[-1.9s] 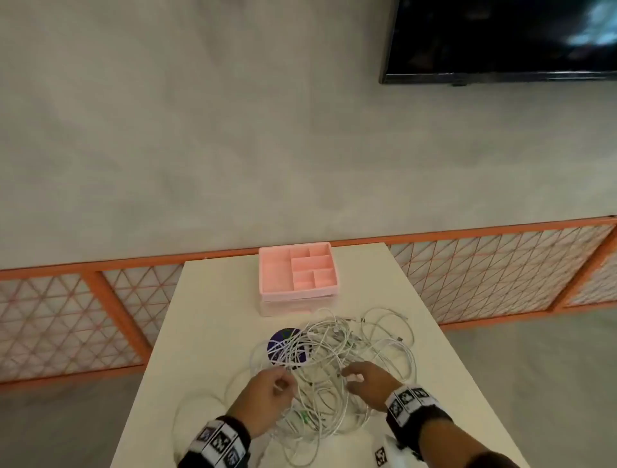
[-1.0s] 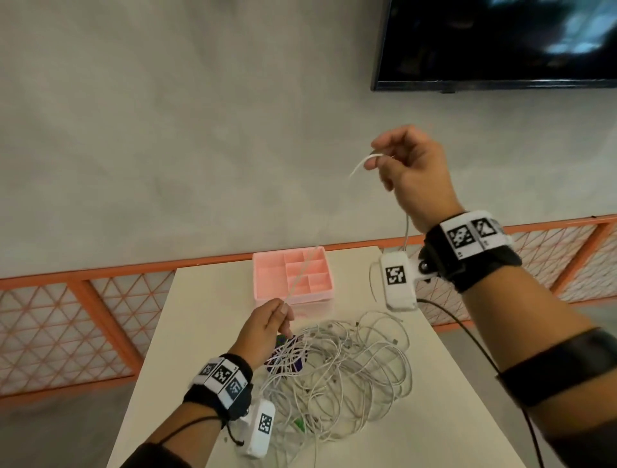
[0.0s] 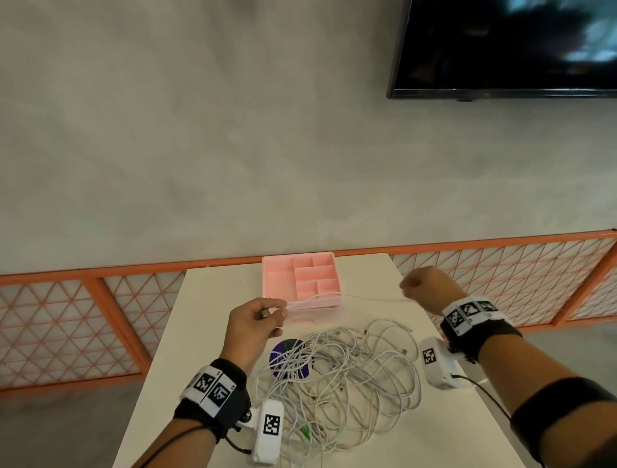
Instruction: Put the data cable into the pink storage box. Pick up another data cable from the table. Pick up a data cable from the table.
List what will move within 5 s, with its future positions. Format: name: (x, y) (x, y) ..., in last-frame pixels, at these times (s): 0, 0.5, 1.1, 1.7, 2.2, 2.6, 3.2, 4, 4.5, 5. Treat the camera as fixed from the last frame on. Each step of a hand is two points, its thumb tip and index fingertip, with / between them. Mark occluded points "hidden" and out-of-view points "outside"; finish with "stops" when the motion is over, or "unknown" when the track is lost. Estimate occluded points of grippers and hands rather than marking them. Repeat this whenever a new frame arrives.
bunch of white data cables: (337, 296) (298, 311) (326, 349) (365, 404) (345, 434) (315, 430) (298, 375) (293, 370) (291, 381) (305, 363)
left hand: (283, 313)/(285, 307) (294, 304)/(296, 312) (230, 300)/(235, 305) (272, 352)/(267, 374) (278, 365)/(286, 374) (273, 370)/(281, 376) (265, 326)/(279, 325) (279, 329)/(295, 329) (215, 303)/(230, 303) (289, 307)/(300, 313)
right hand: (405, 290)/(400, 290) (303, 310)/(300, 323) (412, 358)/(411, 368) (526, 390)/(518, 390) (416, 364)/(415, 355) (328, 349)/(326, 349) (304, 329)/(301, 328) (290, 354)/(296, 361) (359, 382)/(364, 392) (309, 315)/(300, 322)

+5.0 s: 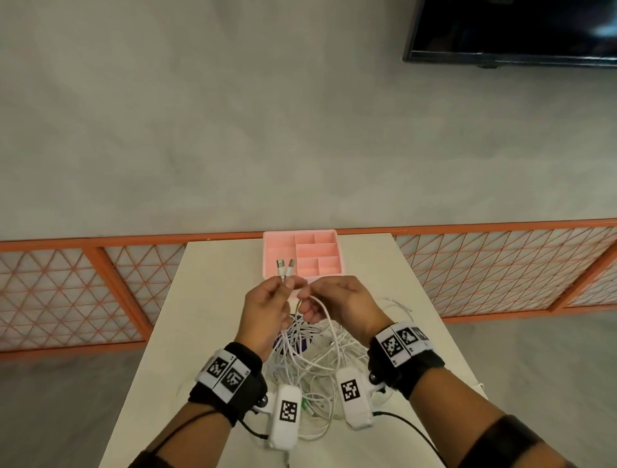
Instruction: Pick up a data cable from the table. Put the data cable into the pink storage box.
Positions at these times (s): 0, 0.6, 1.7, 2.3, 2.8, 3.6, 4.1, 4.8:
bunch of white data cables: (304, 338) (318, 349) (307, 349) (321, 368) (308, 336) (345, 334) (344, 399) (320, 372)
left hand: (289, 282)/(301, 288) (282, 299)/(292, 305) (301, 303)/(310, 309) (256, 308)/(267, 317) (291, 267)/(304, 274) (214, 277)/(231, 275) (264, 317)/(273, 321) (321, 335)/(325, 345)
right hand: (310, 290)/(300, 297) (387, 271)/(370, 255) (322, 303)/(318, 288) (456, 252)/(449, 250) (309, 309)/(308, 300) (498, 354)/(500, 370) (523, 396)/(518, 401) (308, 314)/(303, 318)

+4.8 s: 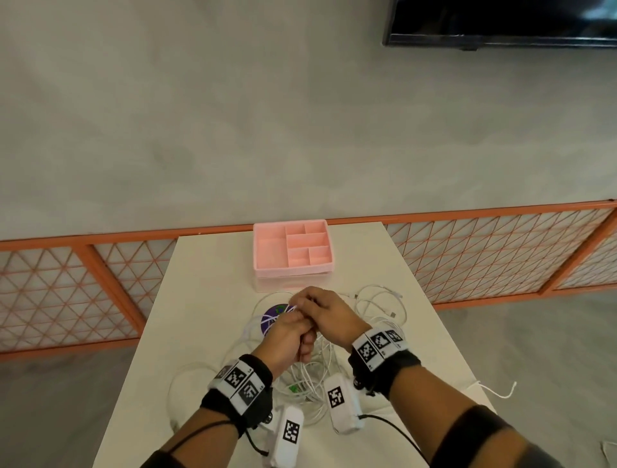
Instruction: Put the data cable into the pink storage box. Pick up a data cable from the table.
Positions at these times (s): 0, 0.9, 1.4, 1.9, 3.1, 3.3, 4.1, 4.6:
bunch of white data cables: (308, 357) (325, 366) (318, 363) (308, 356) (305, 358) (304, 354) (289, 336) (313, 355)
left hand: (310, 322)/(314, 330) (261, 317)/(266, 317) (287, 335)/(282, 337) (297, 311)/(309, 313) (290, 309)/(301, 316) (274, 312)/(288, 316) (257, 296)/(264, 307) (231, 280)/(239, 293)
right hand: (296, 301)/(291, 305) (382, 383)/(393, 401) (362, 364)/(352, 370) (303, 322)/(301, 339) (308, 301)/(307, 313) (316, 282)/(310, 290) (299, 335)/(299, 343) (409, 307)/(408, 310)

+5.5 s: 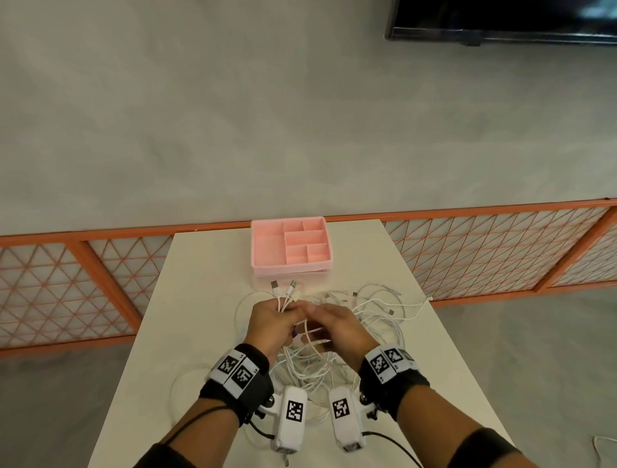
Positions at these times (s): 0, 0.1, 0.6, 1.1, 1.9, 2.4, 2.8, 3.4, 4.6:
bunch of white data cables: (307, 343) (308, 338) (319, 341) (327, 342) (311, 332) (307, 311) (330, 308) (344, 334) (292, 350)
left hand: (306, 314)/(306, 311) (315, 323)/(312, 320) (329, 358)/(327, 356) (314, 345)/(313, 351) (285, 281)/(289, 287) (225, 272)/(233, 275) (235, 273)/(245, 279) (264, 300)/(271, 307) (276, 330)/(288, 337)
right hand: (305, 307)/(301, 320) (325, 292)/(313, 306) (351, 279)/(338, 293) (391, 288)/(381, 283) (317, 300)/(314, 290) (369, 314)/(376, 323) (450, 304)/(443, 309) (492, 311)/(481, 303) (303, 359)/(305, 375)

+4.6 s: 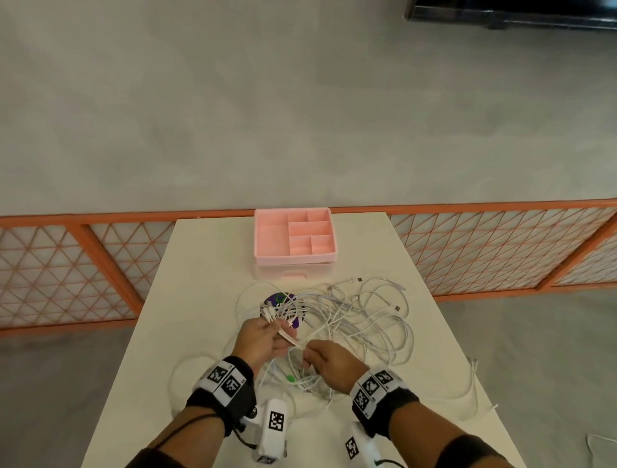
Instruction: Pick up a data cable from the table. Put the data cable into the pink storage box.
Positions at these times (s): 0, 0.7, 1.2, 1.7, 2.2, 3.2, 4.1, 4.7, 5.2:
bunch of white data cables: (294, 343) (294, 359) (278, 352) (281, 351) (281, 354) (300, 341) (301, 342) (293, 339) (285, 326)
left hand: (278, 322)/(290, 329) (259, 333)/(266, 338) (252, 327)/(261, 330) (254, 321)/(262, 326) (256, 326)/(264, 330) (288, 304)/(300, 305) (268, 299)/(277, 304) (283, 304)/(266, 307) (294, 328)/(284, 337)
right hand: (305, 352)/(306, 368) (335, 341)/(337, 348) (308, 303)/(298, 303) (312, 315)/(309, 315) (318, 313)/(316, 314) (292, 306)/(288, 308) (334, 311)/(323, 309) (294, 315)/(294, 326) (290, 279)/(288, 288)

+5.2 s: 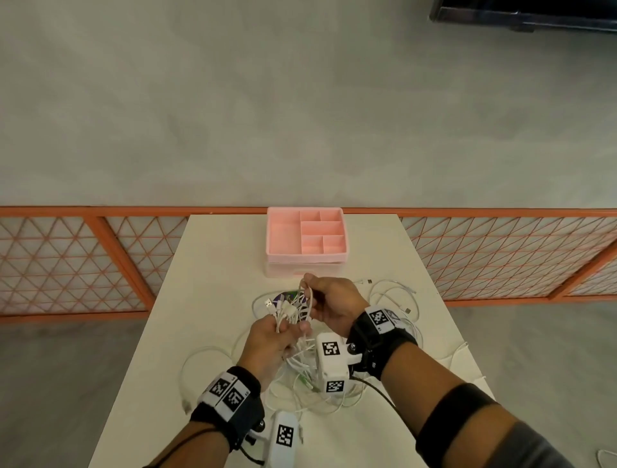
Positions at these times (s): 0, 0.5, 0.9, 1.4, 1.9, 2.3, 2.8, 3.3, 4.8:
bunch of white data cables: (297, 323) (301, 328) (301, 330) (295, 323) (301, 313) (309, 302) (298, 308) (296, 316) (303, 325)
left hand: (307, 326)/(296, 334) (284, 287)/(287, 291) (298, 301)/(298, 302) (277, 290)/(275, 314) (293, 269)/(288, 293) (310, 291)/(313, 292) (281, 263)/(283, 263) (286, 284)/(284, 295) (290, 302)/(276, 314)
right hand: (304, 277)/(301, 287) (304, 293)/(302, 297) (304, 315)/(302, 316) (312, 286)/(308, 289) (305, 266)/(304, 270) (323, 223)/(320, 229) (325, 278)/(315, 258) (298, 275)/(299, 287) (318, 226)/(310, 239)

